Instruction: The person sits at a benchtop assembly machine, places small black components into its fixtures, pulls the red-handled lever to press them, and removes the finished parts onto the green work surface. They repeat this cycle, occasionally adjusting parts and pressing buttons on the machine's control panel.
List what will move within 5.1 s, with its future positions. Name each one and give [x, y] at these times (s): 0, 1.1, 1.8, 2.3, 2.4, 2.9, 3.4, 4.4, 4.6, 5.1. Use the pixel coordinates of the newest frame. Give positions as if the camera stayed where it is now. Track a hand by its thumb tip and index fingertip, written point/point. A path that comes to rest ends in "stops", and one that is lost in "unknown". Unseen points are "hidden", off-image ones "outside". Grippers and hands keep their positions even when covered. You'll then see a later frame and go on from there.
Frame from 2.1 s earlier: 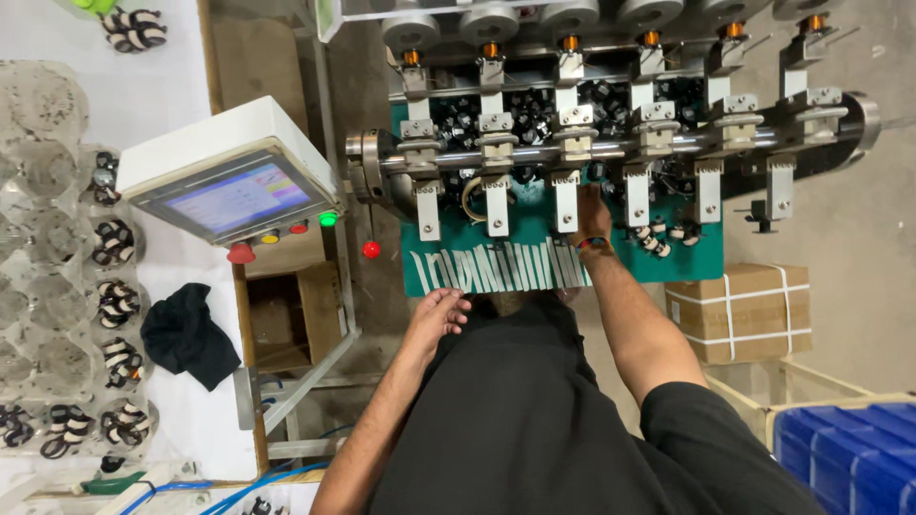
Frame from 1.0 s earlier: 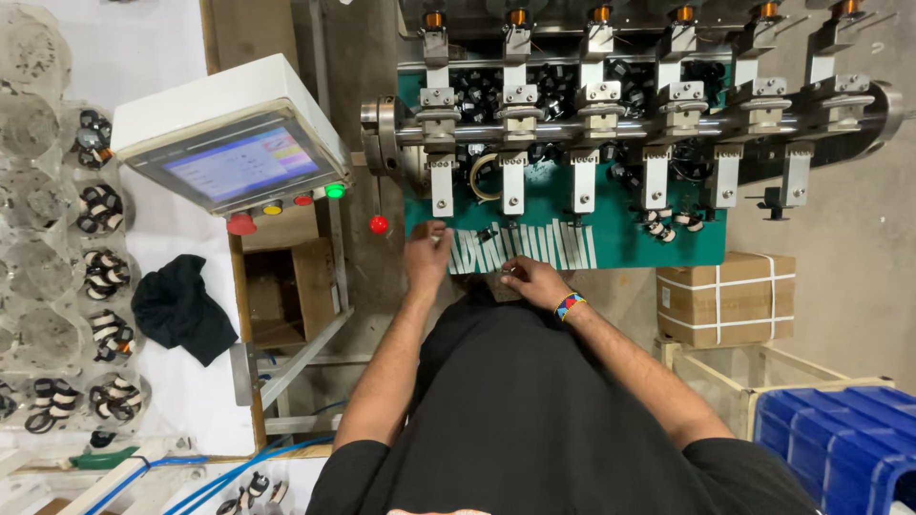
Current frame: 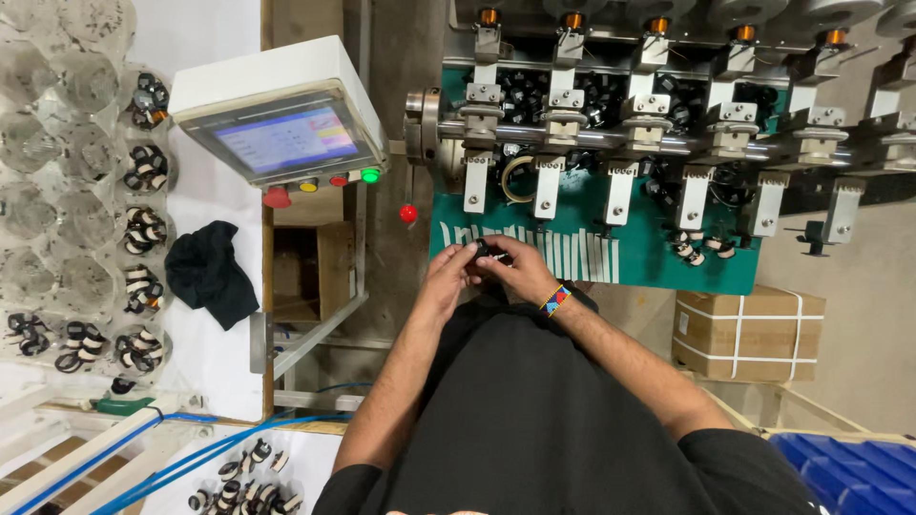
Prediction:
black cloth: [210, 273] [210, 273] [210, 273] [210, 273] [210, 273] [210, 273] [210, 273] [210, 273] [210, 273] [198, 253]
bunch of taped black coils: [701, 248] [701, 248] [686, 245] [686, 239] [695, 239] [688, 241] [683, 229] [354, 448] [302, 492] hidden
small black bobbin: [482, 252] [476, 224] [468, 215] [468, 215] [468, 215] [468, 215] hidden hidden hidden hidden
left hand: [468, 247]/[472, 253] [451, 231]/[457, 221] [466, 313]/[457, 319] [493, 330]/[485, 338] [494, 337]/[487, 346] [491, 357]/[483, 365] [490, 357]/[477, 362] [404, 472]/[408, 456] [351, 445]/[349, 431] [240, 254]/[201, 226]
right hand: [482, 262]/[481, 244] [545, 293]/[551, 280] [651, 241]/[682, 223] [656, 248]/[664, 228] [661, 250]/[670, 227] [662, 252]/[675, 227] [661, 233]/[672, 220] [375, 448]/[353, 444] [349, 470]/[310, 459] [577, 326]/[587, 302]

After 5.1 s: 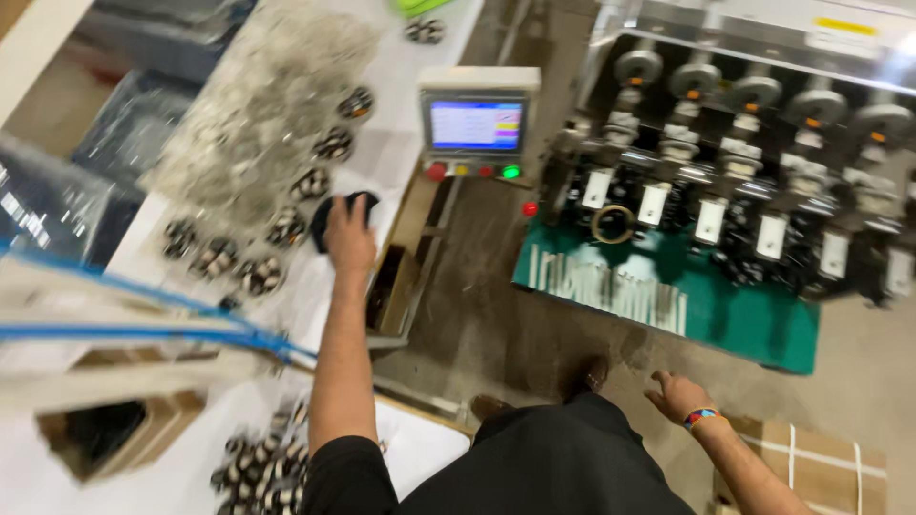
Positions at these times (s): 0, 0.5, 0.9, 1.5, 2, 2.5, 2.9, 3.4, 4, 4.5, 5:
black cloth: [343, 217] [478, 267] [608, 298] [750, 306] [782, 326] [653, 320] [686, 313] [733, 306] [649, 283] [696, 332] [676, 304]
left hand: [373, 228]/[361, 194] [494, 262]/[484, 257] [640, 304]/[617, 267] [711, 323]/[725, 298] [755, 353]/[766, 351] [635, 334]/[636, 316] [693, 341]/[695, 326] [794, 332]/[795, 279] [665, 260]/[665, 269] [781, 338]/[775, 317] [707, 296]/[713, 297]
right hand: [637, 389]/[646, 370] [611, 354]/[613, 338] [622, 301]/[605, 281] [813, 329]/[897, 272] [859, 337]/[887, 314] [772, 331]/[794, 293] [769, 310]/[772, 299] [775, 291]/[710, 281] [735, 360]/[675, 321] [677, 326]/[669, 314] [683, 323]/[678, 307]

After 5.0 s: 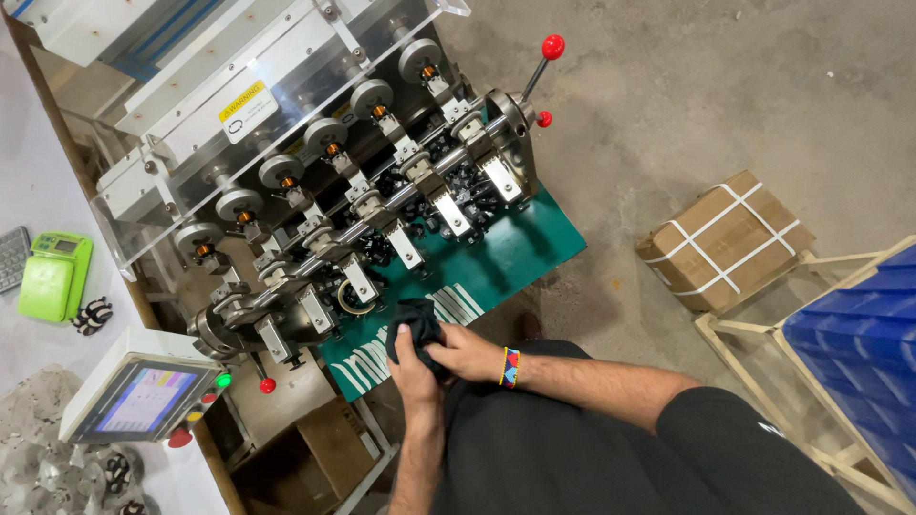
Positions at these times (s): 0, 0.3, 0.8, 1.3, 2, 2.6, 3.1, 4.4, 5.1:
black cloth: [415, 329] [460, 334] [546, 219] [527, 250] [529, 270] [504, 281] [470, 264] [450, 252] [500, 284]
left hand: [405, 325]/[418, 311] [447, 330]/[461, 313] [420, 395]/[407, 385] [414, 429]/[416, 440] [426, 422]/[429, 430] [432, 445]/[436, 457] [432, 456]/[438, 462] [418, 455]/[427, 463] [432, 373]/[429, 364]
right hand: [424, 348]/[415, 333] [475, 336]/[450, 309] [530, 219]/[530, 204] [522, 249]/[513, 231] [527, 271]/[515, 255] [500, 292]/[481, 276] [474, 263]/[447, 256] [429, 257]/[415, 236] [508, 286]/[491, 272]

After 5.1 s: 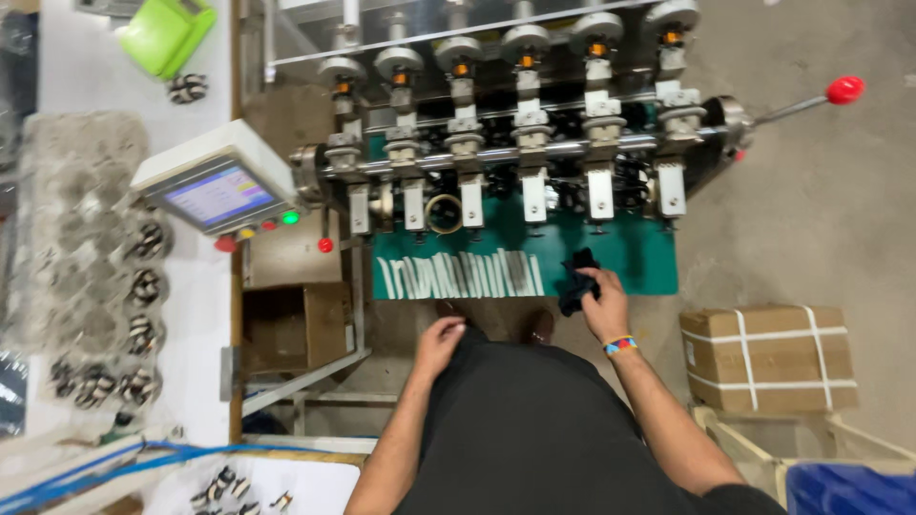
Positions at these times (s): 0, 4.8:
right hand: [585, 287]/[578, 266] [513, 330]/[521, 314]

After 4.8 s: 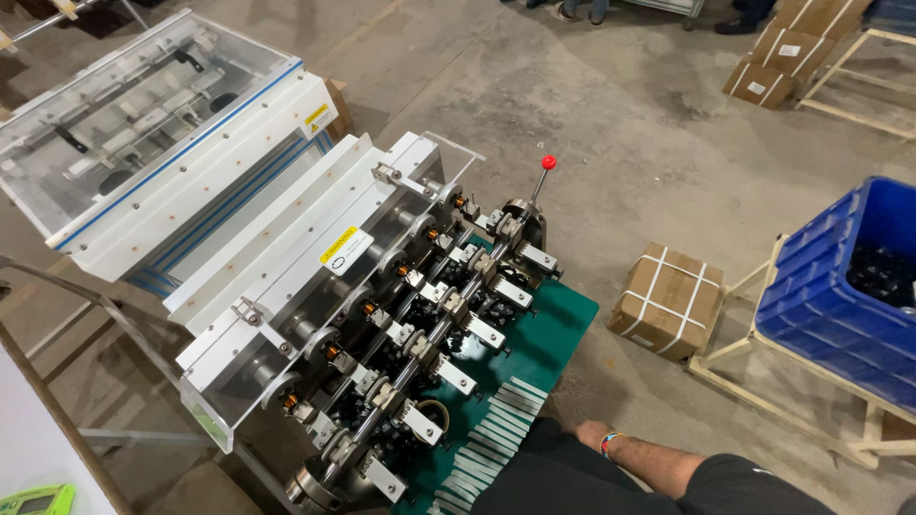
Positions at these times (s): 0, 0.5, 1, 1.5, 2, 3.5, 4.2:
right hand: [555, 444]/[544, 429] [555, 436]/[550, 427] [556, 446]/[550, 434] [547, 445]/[540, 429] [543, 437]/[531, 418] [557, 410]/[547, 402] [567, 378]/[556, 374]

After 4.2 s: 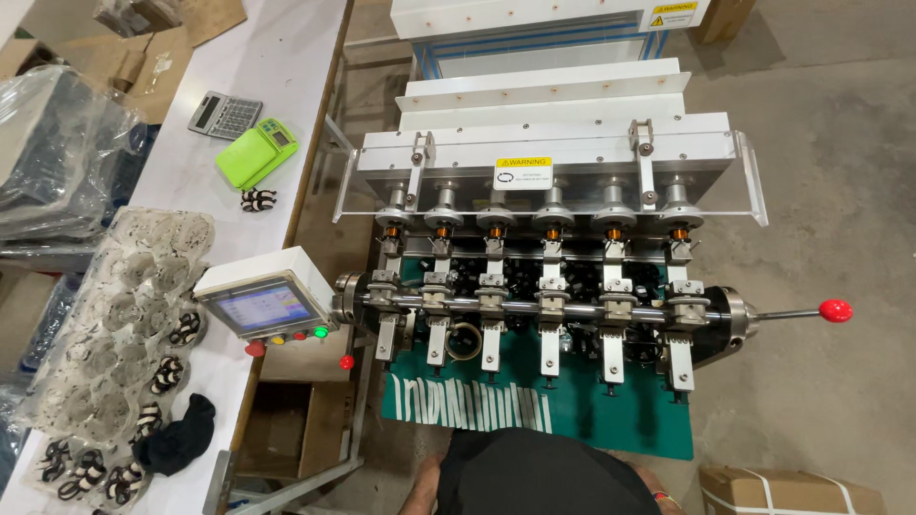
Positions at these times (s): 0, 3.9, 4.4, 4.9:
left hand: [458, 447]/[465, 457] [360, 335]/[372, 347] [359, 340]/[369, 349] [330, 328]/[353, 326]

